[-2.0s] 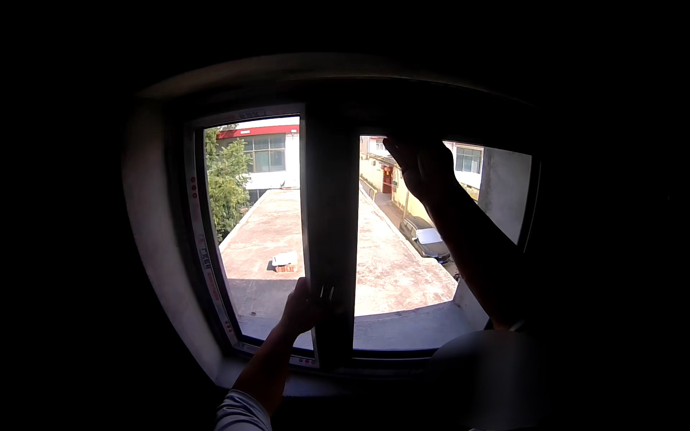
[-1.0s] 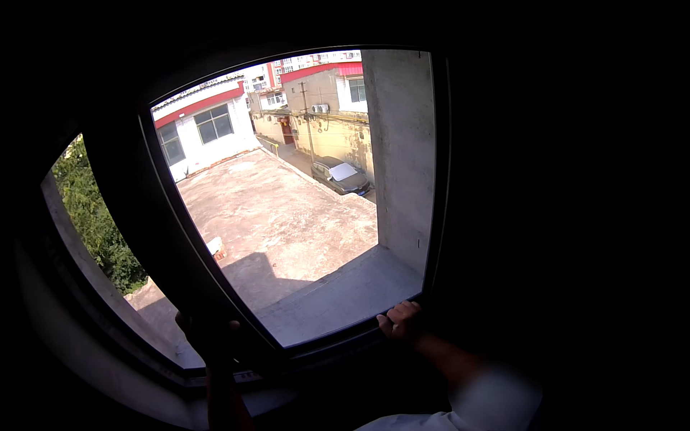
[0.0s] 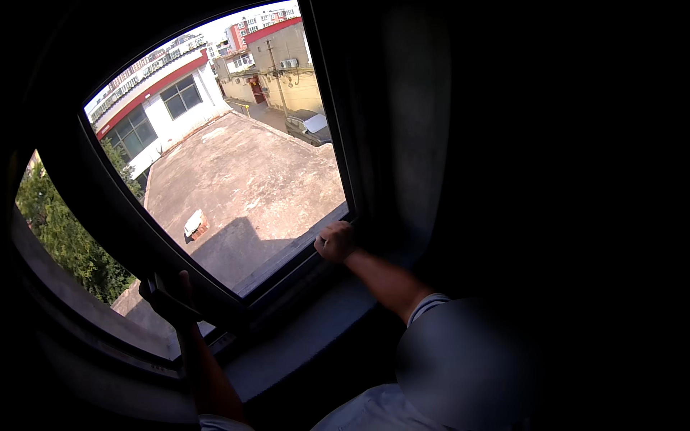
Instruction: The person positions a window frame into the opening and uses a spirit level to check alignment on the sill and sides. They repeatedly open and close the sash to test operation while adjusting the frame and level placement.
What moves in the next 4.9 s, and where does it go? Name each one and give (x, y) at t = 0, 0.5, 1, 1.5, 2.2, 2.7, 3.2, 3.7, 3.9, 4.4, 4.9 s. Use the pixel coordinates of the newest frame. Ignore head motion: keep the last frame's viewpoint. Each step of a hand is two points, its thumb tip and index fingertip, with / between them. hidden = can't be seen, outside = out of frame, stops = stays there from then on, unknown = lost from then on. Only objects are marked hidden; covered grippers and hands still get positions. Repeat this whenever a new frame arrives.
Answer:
dark aluminium window frame: (95, 210) (97, 227) (95, 222) (104, 237) (149, 186) (161, 184) (160, 186) (160, 187) (162, 186) (156, 192) (172, 186)
left hand: (178, 272)/(150, 269) (179, 280)/(157, 274) (179, 276)/(163, 269) (174, 281)/(151, 280) (229, 299)/(206, 302) (229, 357)/(200, 350) (227, 354)/(191, 350) (228, 355)/(193, 353) (229, 356)/(193, 353) (226, 355)/(191, 352) (232, 351)/(197, 345)
right hand: (318, 237)/(326, 240) (324, 241)/(333, 244) (322, 241)/(330, 244) (319, 242)/(327, 244) (189, 237)/(191, 229) (181, 241)/(182, 248) (181, 239)/(184, 248) (181, 241)/(187, 252) (184, 238)/(191, 251) (176, 246)/(191, 258) (193, 246)/(207, 257)

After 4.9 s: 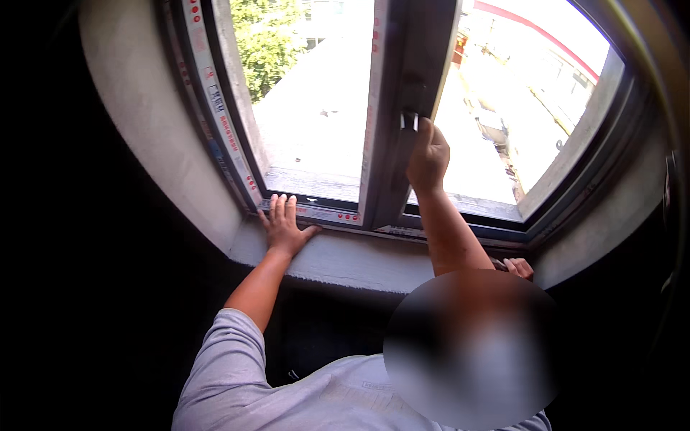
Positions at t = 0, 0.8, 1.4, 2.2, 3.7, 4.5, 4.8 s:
dark aluminium window frame: (417, 59) (323, 50) (322, 53) (399, 68) (372, 73) (359, 71) (355, 71)
rusty adze hammer: hidden hidden hidden hidden (422, 275) (406, 269) (406, 269)
left hand: (319, 228)/(290, 198) (294, 227)/(272, 200) (294, 229)/(272, 202) (308, 231)/(282, 205) (304, 226)/(282, 199) unknown
right hand: (418, 119)/(408, 138) (468, 213)/(475, 210) (462, 218)/(467, 220) (462, 214)/(466, 223) (429, 290)/(436, 267) (504, 265)/(506, 260) (505, 263)/(504, 256)

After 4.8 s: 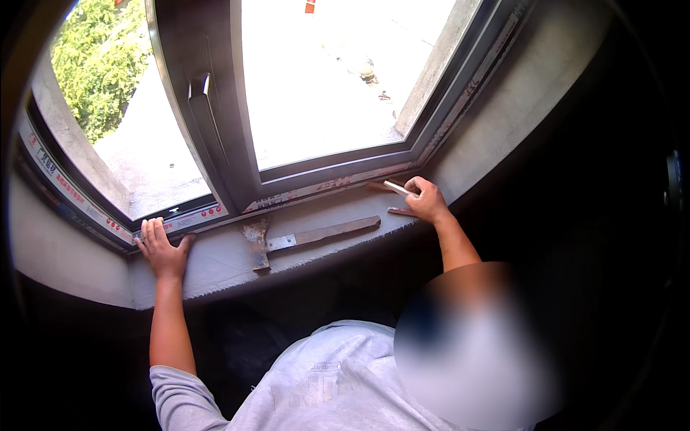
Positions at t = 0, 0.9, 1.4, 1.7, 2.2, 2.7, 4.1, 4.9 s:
dark aluminium window frame: (196, 48) (205, 21) (176, 10) (176, 8) (190, 39) (180, 44) (187, 39) (203, 41)
yellow spirit level: hidden hidden hidden hidden (476, 207) (476, 207) hidden (487, 230)
pale wooden wedge: (401, 190) (331, 135) (341, 141) (347, 144) (355, 149) hidden hidden hidden
left hand: (189, 234)/(157, 218) (180, 42)/(168, 35) outside outside outside outside outside unknown
right hand: (411, 195)/(408, 188) (323, 139)/(330, 135) (316, 143)/(326, 139) (330, 136)/(333, 131) (353, 138)/(352, 131) (351, 147)/(347, 136) (350, 119)/(353, 109) (479, 242)/(497, 252)

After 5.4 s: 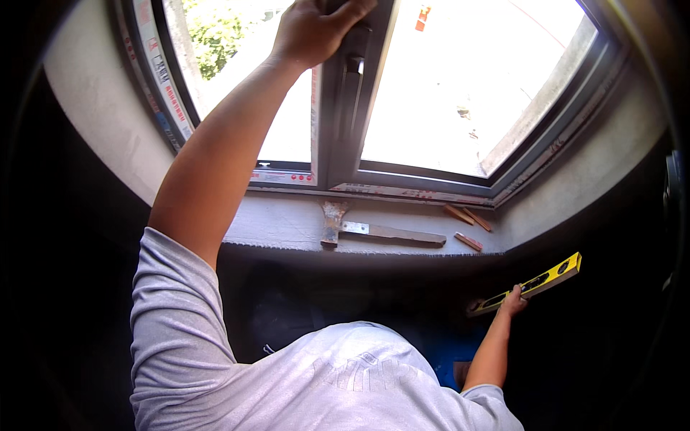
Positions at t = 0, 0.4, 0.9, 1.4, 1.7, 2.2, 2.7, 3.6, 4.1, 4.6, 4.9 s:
dark aluminium window frame: (354, 32) (362, 31) (372, 29) (390, 25) (386, 23) (370, 30) (344, 23) stops
yellow spirit level: (525, 289) (472, 249) (375, 218) (487, 190) (454, 172) (446, 181) (389, 217) (294, 173) (297, 170) (300, 178) (308, 173)
left hand: (373, 8)/(336, 10) (337, 59)/(333, 73) (328, 148)/(316, 132) (276, 162)/(270, 157) (277, 163)/(270, 158) (278, 164)/(271, 159) (266, 153)/(266, 152) (251, 199)/(238, 183) (251, 204)/(241, 196) stops
right hand: (518, 287)/(523, 286) (467, 262)/(471, 250) (384, 237)/(394, 225) (475, 202)/(478, 197) (442, 170)/(448, 168) (438, 188)/(445, 183) (385, 233)/(395, 217) (278, 168)/(275, 151) (273, 172)/(271, 141) (275, 177)/(275, 132) (279, 178)/(292, 157)

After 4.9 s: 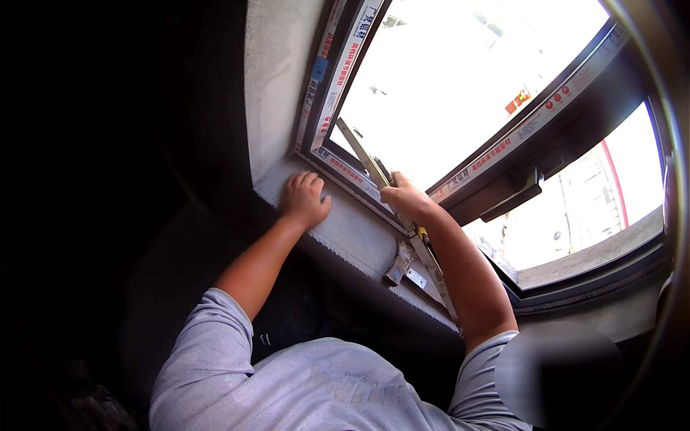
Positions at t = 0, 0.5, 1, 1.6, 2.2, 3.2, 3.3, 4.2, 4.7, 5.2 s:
yellow spirit level: (401, 207) (401, 213) (395, 206) (396, 208) (402, 210) (401, 222) stops
left hand: (326, 197)/(319, 182) (345, 167)/(360, 149) (336, 162)/(351, 152) (334, 167)/(344, 158) stops
right hand: (378, 197)/(392, 182) (384, 205)/(385, 200) (385, 197)/(387, 188) (387, 198)/(385, 188) (382, 202)/(386, 189) (447, 296)/(456, 292) (470, 298)/(482, 292) (460, 284)/(465, 288) stops

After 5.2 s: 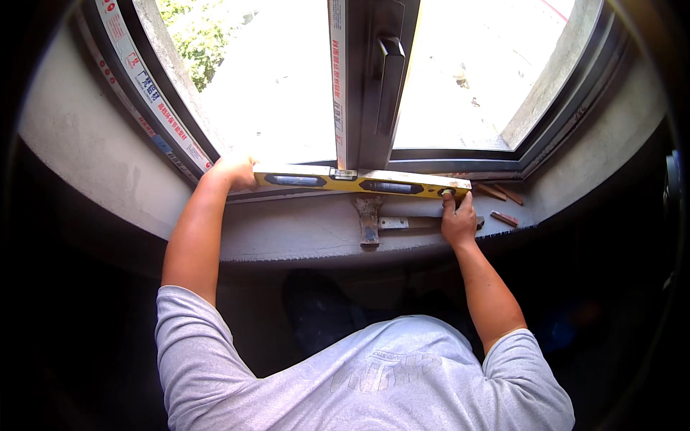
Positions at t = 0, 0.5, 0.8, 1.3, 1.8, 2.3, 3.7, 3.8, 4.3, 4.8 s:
yellow spirit level: (344, 180) (343, 179) (343, 179) (344, 179) (343, 183) (339, 207) (331, 201) (330, 203) (328, 207) (332, 235)
dark window handle: (389, 82) (389, 82) (389, 82) (389, 82) (389, 82) (389, 82) (389, 82) (389, 82) (400, 97) (408, 51)
left hand: (254, 188)/(257, 174) (253, 189)/(257, 174) (254, 189)/(258, 174) (254, 188)/(258, 176) (257, 190)/(262, 177) (261, 216)/(264, 204) (256, 218)/(251, 206) (254, 221)/(248, 210) (247, 223)/(241, 214) (235, 242)/(229, 227)
right hand: (446, 193)/(461, 190) (445, 194)/(462, 190) (445, 193)/(462, 191) (445, 194)/(462, 190) (447, 198)/(457, 191) (447, 210)/(455, 197) (383, 223)/(387, 220) (408, 155)/(404, 158) (382, 37)/(370, 88) (364, 56)/(412, 86)

